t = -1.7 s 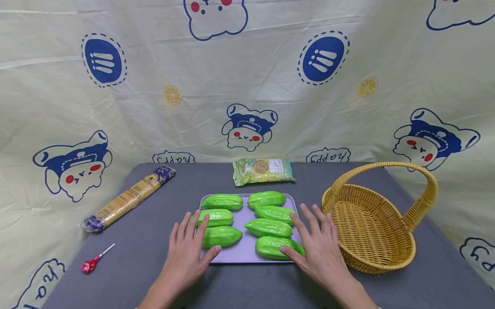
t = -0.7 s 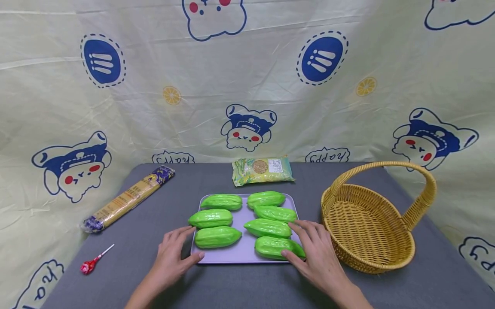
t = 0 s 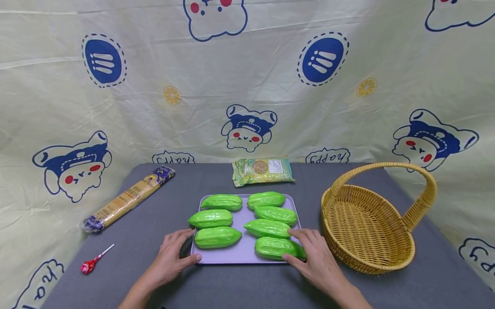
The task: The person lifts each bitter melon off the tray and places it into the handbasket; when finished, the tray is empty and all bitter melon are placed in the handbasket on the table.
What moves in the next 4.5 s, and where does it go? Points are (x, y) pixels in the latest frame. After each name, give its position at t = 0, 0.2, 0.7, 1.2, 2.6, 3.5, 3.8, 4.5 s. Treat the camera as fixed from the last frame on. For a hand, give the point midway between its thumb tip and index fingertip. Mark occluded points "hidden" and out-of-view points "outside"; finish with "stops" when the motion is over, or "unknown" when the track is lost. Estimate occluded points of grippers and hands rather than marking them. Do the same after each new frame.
green bitter melon: (279, 248) (279, 248) (278, 248) (278, 249) (280, 249) (315, 231) (332, 228) (363, 222)
right hand: (294, 243) (293, 244) (291, 246) (290, 245) (292, 246) (326, 230) (343, 227) (372, 220)

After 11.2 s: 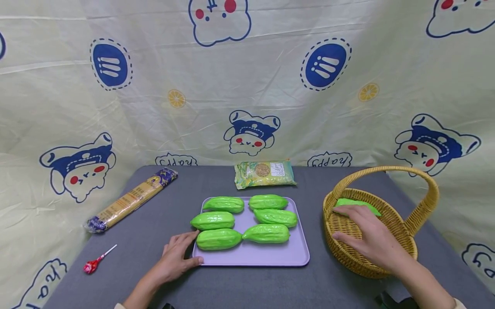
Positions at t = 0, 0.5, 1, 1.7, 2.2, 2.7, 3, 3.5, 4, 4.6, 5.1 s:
green bitter melon: (266, 233) (266, 233) (266, 233) (266, 233) (263, 234) (265, 237) (267, 240) (273, 237) (291, 232) (324, 229) (348, 227)
right hand: (338, 222) (308, 235) (288, 234) (276, 232) (272, 233) (276, 236) (279, 237) (285, 234) (303, 229) (333, 226) (357, 224)

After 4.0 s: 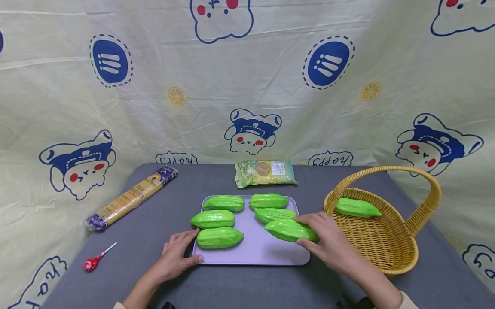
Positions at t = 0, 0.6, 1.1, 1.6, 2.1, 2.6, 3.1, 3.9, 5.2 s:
green bitter melon: (292, 231) (325, 229) (349, 227) (365, 222) (364, 212) (361, 208) (360, 210) (362, 218) (363, 221)
right hand: (304, 229) (334, 226) (358, 224) (373, 217) (375, 209) (371, 205) (370, 208) (371, 217) (370, 220)

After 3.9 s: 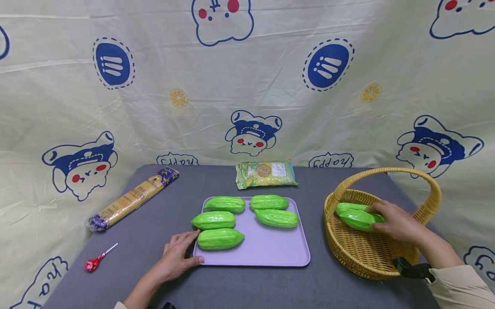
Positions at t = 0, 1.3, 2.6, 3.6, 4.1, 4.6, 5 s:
right hand: (372, 219) (370, 222) (363, 214) (337, 233) (319, 241) (304, 235) (297, 226)

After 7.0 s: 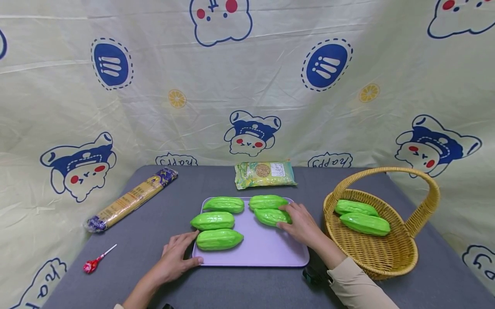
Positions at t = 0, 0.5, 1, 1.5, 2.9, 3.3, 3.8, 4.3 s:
green bitter melon: (275, 218) (275, 218) (279, 218) (292, 221) (356, 228) (365, 226) (363, 226) (361, 225)
right hand: (286, 215) (287, 215) (292, 216) (305, 219) (366, 226) (374, 226) stops

